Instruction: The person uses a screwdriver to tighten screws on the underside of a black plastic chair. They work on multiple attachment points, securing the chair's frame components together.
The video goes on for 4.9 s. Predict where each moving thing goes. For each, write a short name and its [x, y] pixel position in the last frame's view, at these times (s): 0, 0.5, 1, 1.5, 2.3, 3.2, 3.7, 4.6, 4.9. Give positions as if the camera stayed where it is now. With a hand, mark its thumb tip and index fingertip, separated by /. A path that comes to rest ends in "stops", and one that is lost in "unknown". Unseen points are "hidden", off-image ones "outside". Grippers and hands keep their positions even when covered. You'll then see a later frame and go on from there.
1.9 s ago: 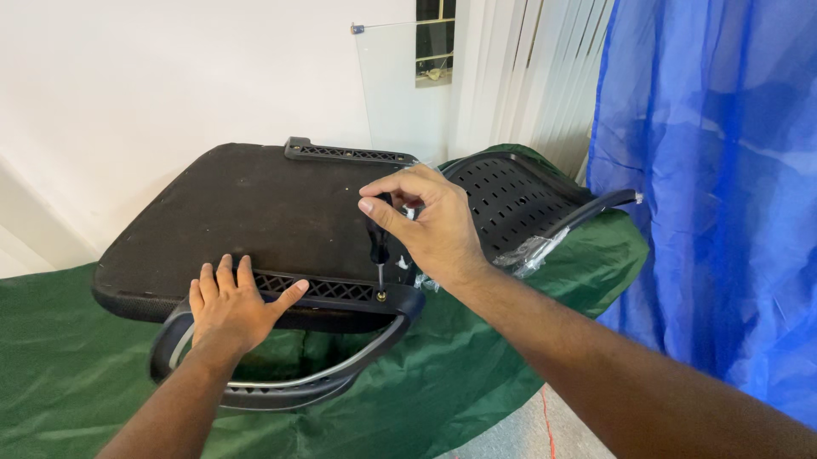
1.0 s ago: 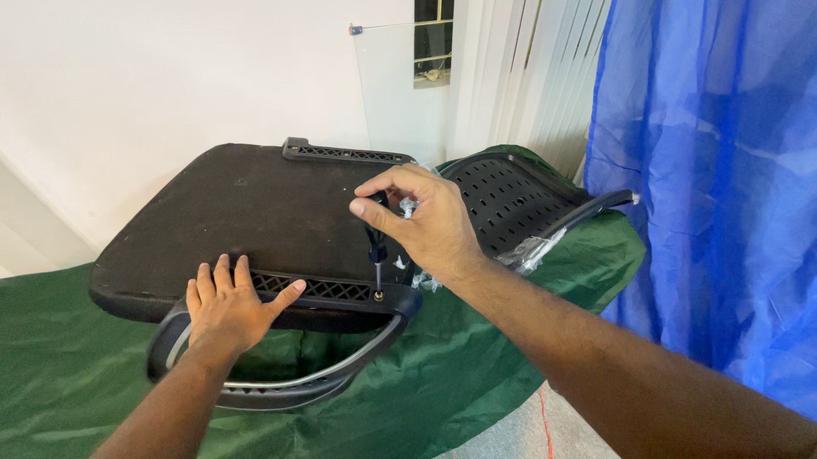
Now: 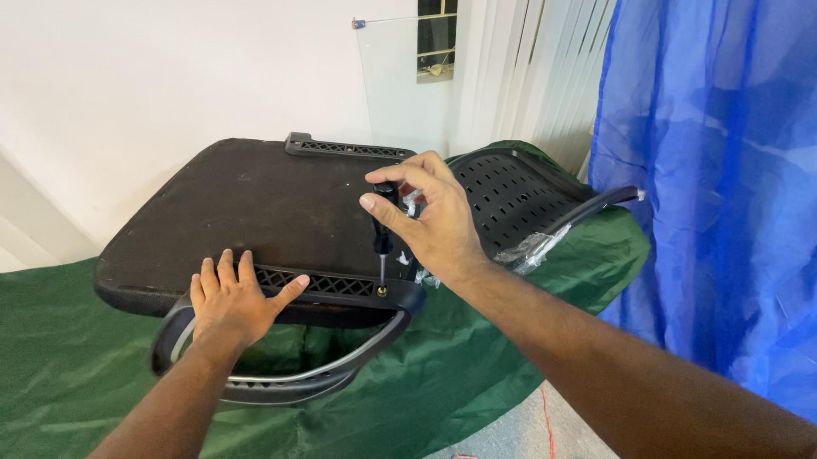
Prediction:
black-handled screwdriver: [383, 235] [380, 233] [381, 233] [378, 236] [392, 230] [400, 226] stops
brass screw: [382, 291] [382, 291] [382, 291] [380, 294] [392, 291] [409, 282] stops
right hand: [364, 204]/[369, 182] [376, 200]/[371, 178] [373, 194]/[366, 176] [354, 199]/[366, 177] [380, 190]/[384, 172] [390, 187]/[387, 174] [391, 181]/[380, 167] [389, 189]/[388, 172] [394, 187]/[382, 177]

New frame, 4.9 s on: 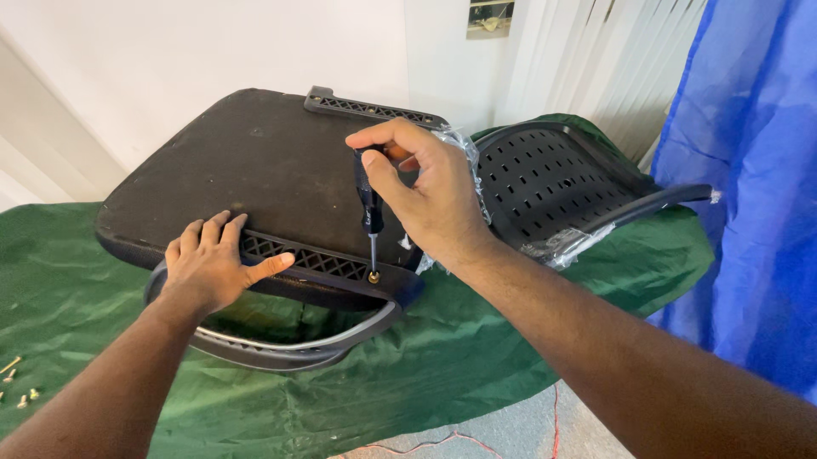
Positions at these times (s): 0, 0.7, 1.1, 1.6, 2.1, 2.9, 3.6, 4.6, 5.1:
right hand: [366, 161]/[354, 147] [348, 167]/[351, 151] [351, 165]/[347, 149] [353, 164]/[353, 141] [359, 164]/[354, 148] [356, 167]/[356, 146] [358, 163]/[349, 140] [358, 158]/[355, 135] [353, 164]/[352, 147]

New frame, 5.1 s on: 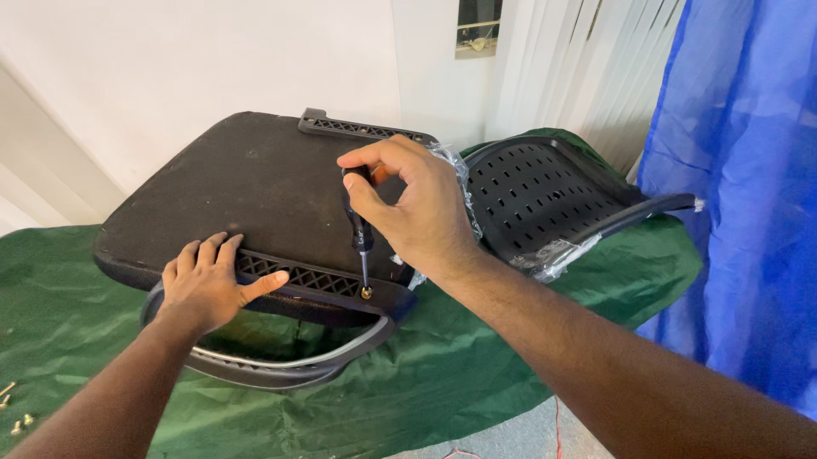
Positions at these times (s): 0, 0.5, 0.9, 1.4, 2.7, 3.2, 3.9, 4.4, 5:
black-handled screwdriver: [361, 228] [354, 227] [354, 230] [355, 230] [361, 226] [342, 229] stops
brass screw: [365, 292] [365, 292] [364, 292] [362, 292] [364, 289] [348, 291] [337, 295] stops
right hand: [346, 184]/[345, 168] [339, 181]/[331, 166] [332, 188]/[335, 172] [335, 182]/[330, 167] [336, 185]/[341, 172] [319, 181]/[321, 169] [333, 180]/[336, 165] [323, 183]/[338, 174] [332, 183]/[335, 165]

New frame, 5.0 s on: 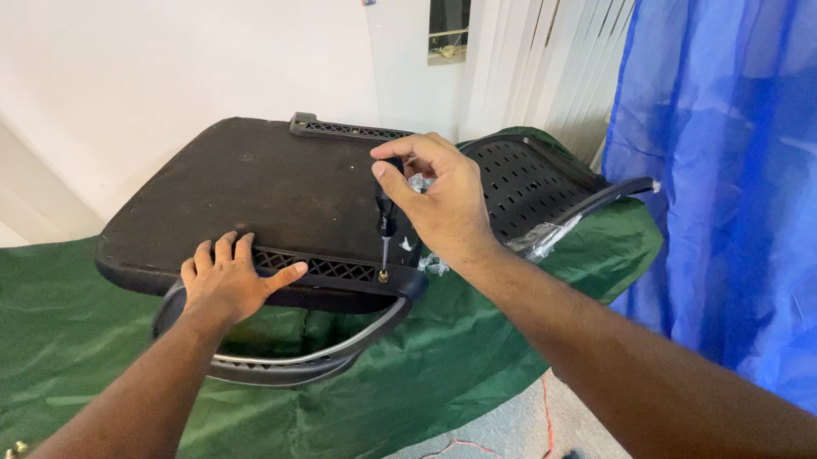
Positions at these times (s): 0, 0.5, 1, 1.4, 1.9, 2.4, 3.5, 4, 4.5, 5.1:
right hand: [376, 172]/[376, 156] [371, 176]/[373, 155] [371, 169]/[373, 161] [368, 175]/[372, 157] [368, 172]/[373, 155] [367, 170]/[370, 158] [394, 167]/[393, 143] [388, 170]/[378, 152] [388, 163]/[385, 152] [375, 168]/[380, 150]

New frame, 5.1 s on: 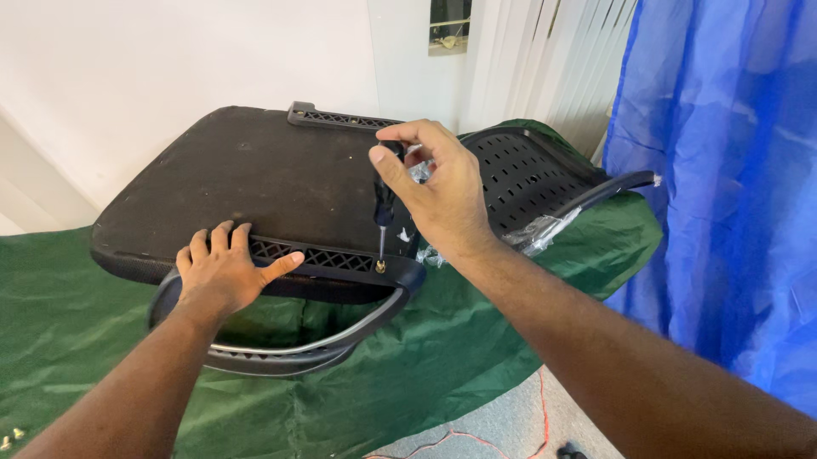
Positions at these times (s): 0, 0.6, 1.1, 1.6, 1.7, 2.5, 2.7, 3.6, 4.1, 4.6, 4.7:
right hand: [375, 157]/[380, 139] [370, 155]/[373, 145] [370, 160]/[374, 145] [377, 158]/[376, 143] [382, 158]/[375, 139] [374, 162]/[375, 141] [385, 158]/[375, 138] [375, 156]/[372, 136] [380, 156]/[378, 137] [385, 156]/[382, 132] [393, 154]/[386, 134]

